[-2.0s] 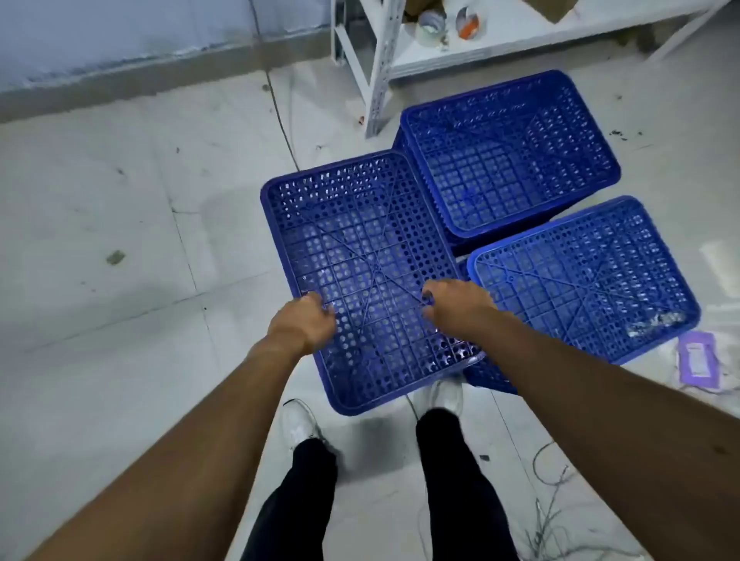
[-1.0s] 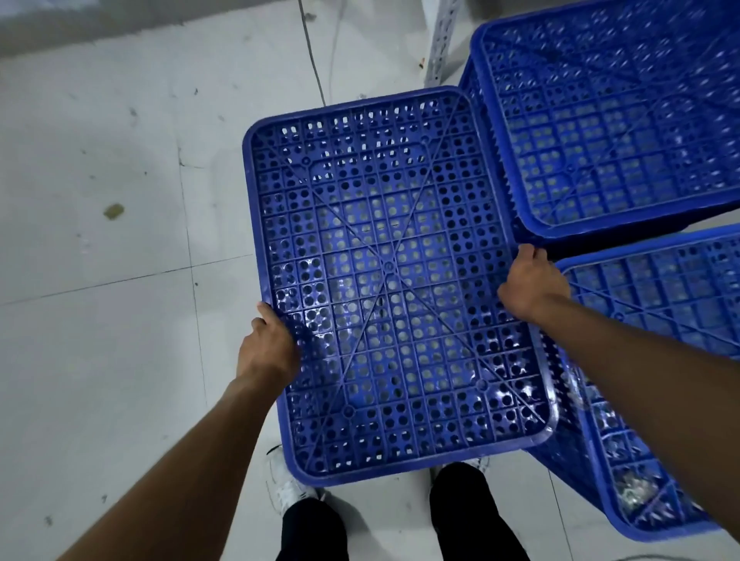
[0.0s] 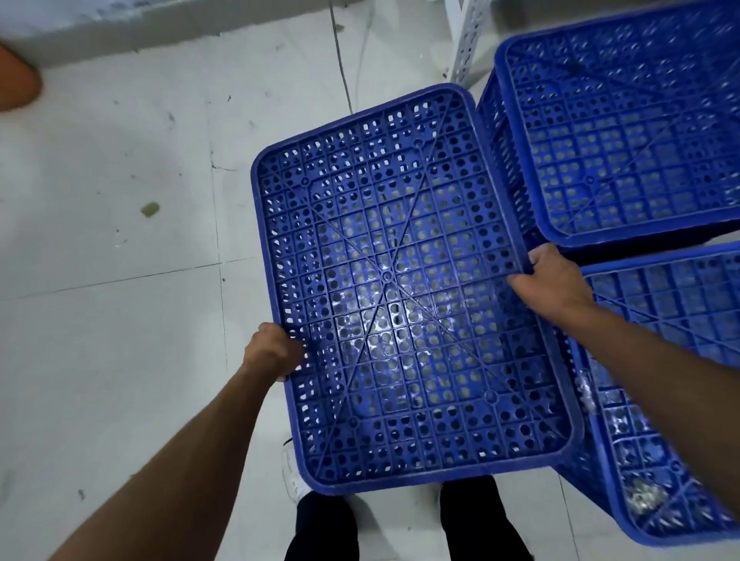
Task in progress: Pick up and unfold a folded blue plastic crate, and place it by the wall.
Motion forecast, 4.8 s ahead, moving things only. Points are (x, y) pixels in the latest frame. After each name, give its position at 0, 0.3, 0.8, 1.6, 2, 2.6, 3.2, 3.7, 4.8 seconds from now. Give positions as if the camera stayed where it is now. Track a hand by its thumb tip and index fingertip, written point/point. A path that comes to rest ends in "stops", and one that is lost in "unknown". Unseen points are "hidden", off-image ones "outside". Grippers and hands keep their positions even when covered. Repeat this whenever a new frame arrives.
dark blue plastic crate: (405, 295) (405, 290) (369, 289) (285, 303) (255, 317) (329, 300) (388, 280) (363, 279) (251, 317)
left hand: (294, 347)/(286, 344) (294, 340)/(285, 333) (375, 294)/(353, 260) (193, 306)/(163, 314) (112, 329)/(121, 344) (188, 299)/(200, 315) (279, 304)/(276, 299) (317, 313)/(316, 287) (112, 349)/(97, 354)
right hand: (511, 273)/(528, 266) (509, 273)/(529, 274) (450, 268)/(482, 273) (254, 302)/(272, 270) (317, 295)/(346, 280) (414, 240)/(415, 269) (487, 241)/(491, 264) (469, 270)/(481, 268) (315, 281)/(329, 286)

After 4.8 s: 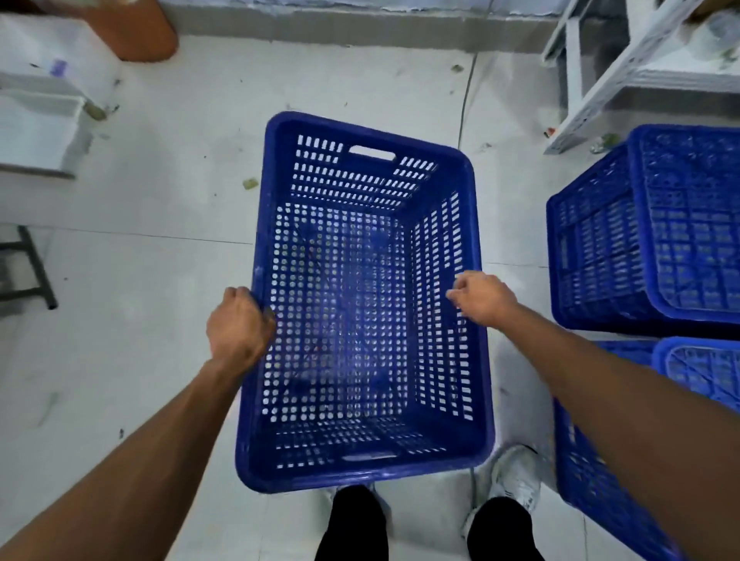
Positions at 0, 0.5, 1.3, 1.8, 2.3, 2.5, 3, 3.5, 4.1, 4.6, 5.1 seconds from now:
dark blue plastic crate: (364, 307) (351, 303) (348, 304) (291, 246) (261, 16) outside outside outside (281, 2) (291, 3) outside
left hand: (266, 304)/(247, 306) (249, 313)/(239, 314) (230, 297)/(221, 299) (84, 253)/(80, 263) (2, 55)/outside (55, 16)/(53, 64) (152, 17)/(158, 44) (236, 44)/(240, 68) (286, 54)/(293, 77) (290, 44)/(301, 64) (274, 34)/(296, 58)
right hand: (450, 290)/(457, 297) (443, 290)/(457, 294) (452, 279)/(454, 268) (471, 150)/(459, 157) outside outside outside outside outside outside outside

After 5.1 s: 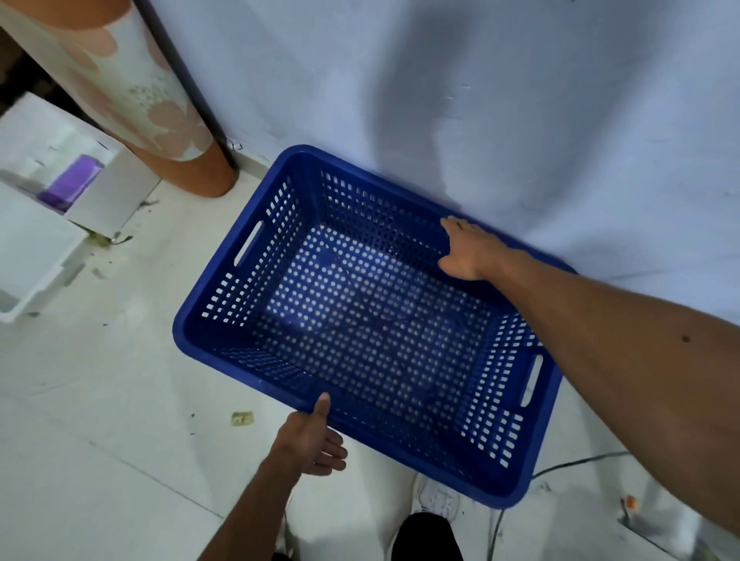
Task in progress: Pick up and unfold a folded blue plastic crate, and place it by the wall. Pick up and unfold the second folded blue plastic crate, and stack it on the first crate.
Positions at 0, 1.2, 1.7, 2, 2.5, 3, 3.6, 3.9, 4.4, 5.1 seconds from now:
dark blue plastic crate: (372, 324) (390, 244) stops

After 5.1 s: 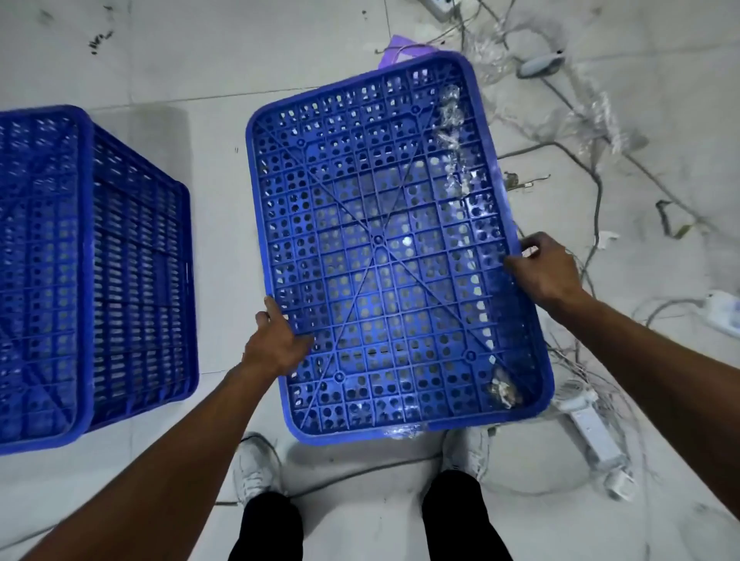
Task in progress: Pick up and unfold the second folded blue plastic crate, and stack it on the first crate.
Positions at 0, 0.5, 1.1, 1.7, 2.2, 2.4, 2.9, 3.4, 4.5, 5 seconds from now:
bright blue plastic crate: (393, 254) (348, 252) (277, 267) (281, 270) (285, 263) (289, 268) (296, 262) (283, 286) (334, 313) (345, 308)
left hand: (310, 338)/(266, 294) (306, 276)/(282, 256) (180, 281)/(154, 275) (167, 314)/(155, 316) (192, 301)/(150, 296) (224, 289)/(176, 248) (312, 237)/(303, 259) (231, 305)/(190, 337) (222, 298)/(206, 309) (229, 322)/(217, 324)
right hand: (504, 255)/(515, 248) (406, 262)/(436, 246) (268, 293)/(287, 255) (353, 255)/(371, 275) (377, 241)/(375, 275) (372, 243)/(368, 280) (313, 249)/(339, 275) (329, 322)/(359, 339) (455, 307)/(470, 311) (446, 269)/(461, 275)

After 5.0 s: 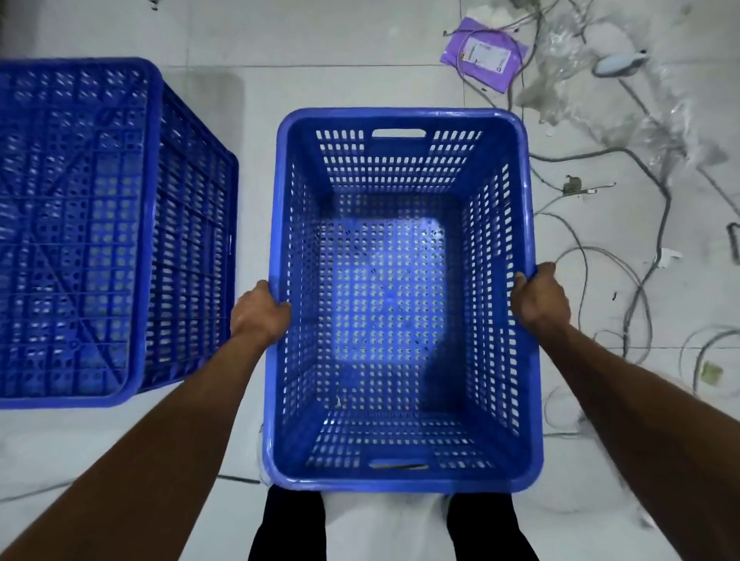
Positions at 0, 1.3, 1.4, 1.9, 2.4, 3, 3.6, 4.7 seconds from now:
bright blue plastic crate: (402, 301) hidden hidden hidden hidden hidden hidden outside

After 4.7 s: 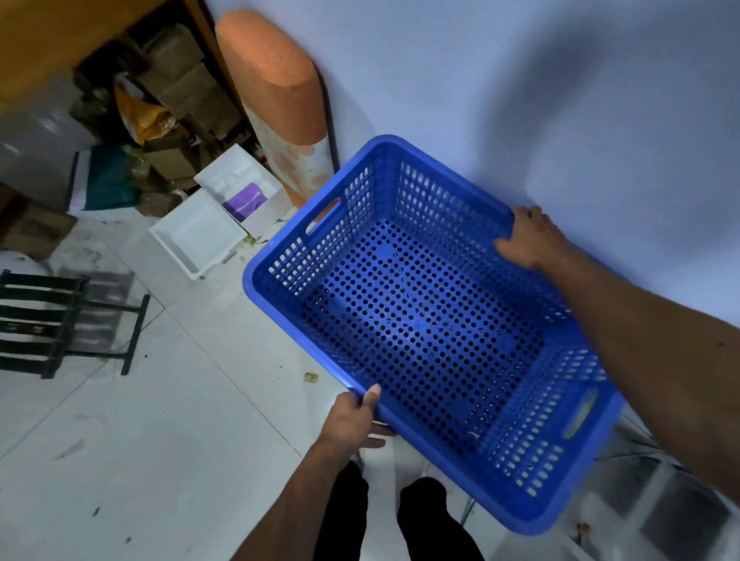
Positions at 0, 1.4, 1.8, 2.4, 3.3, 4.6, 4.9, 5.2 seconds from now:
bright blue plastic crate: (430, 333) (425, 334) (431, 330) (436, 331) (436, 332) (427, 340) (419, 347) (417, 347)
left hand: (376, 386)/(380, 406) (321, 349)/(345, 336) (330, 336)/(339, 331) (332, 338)/(341, 335) (335, 334)/(339, 331) (318, 353)/(336, 344) (305, 364)/(339, 333) (308, 347)/(333, 336)
right hand: (494, 240)/(515, 214) (445, 459)/(465, 454) (451, 445)/(469, 443) (455, 444)/(472, 444) (449, 442)/(469, 447) (447, 453)/(466, 464) (461, 489)/(486, 487) (499, 507)/(511, 489)

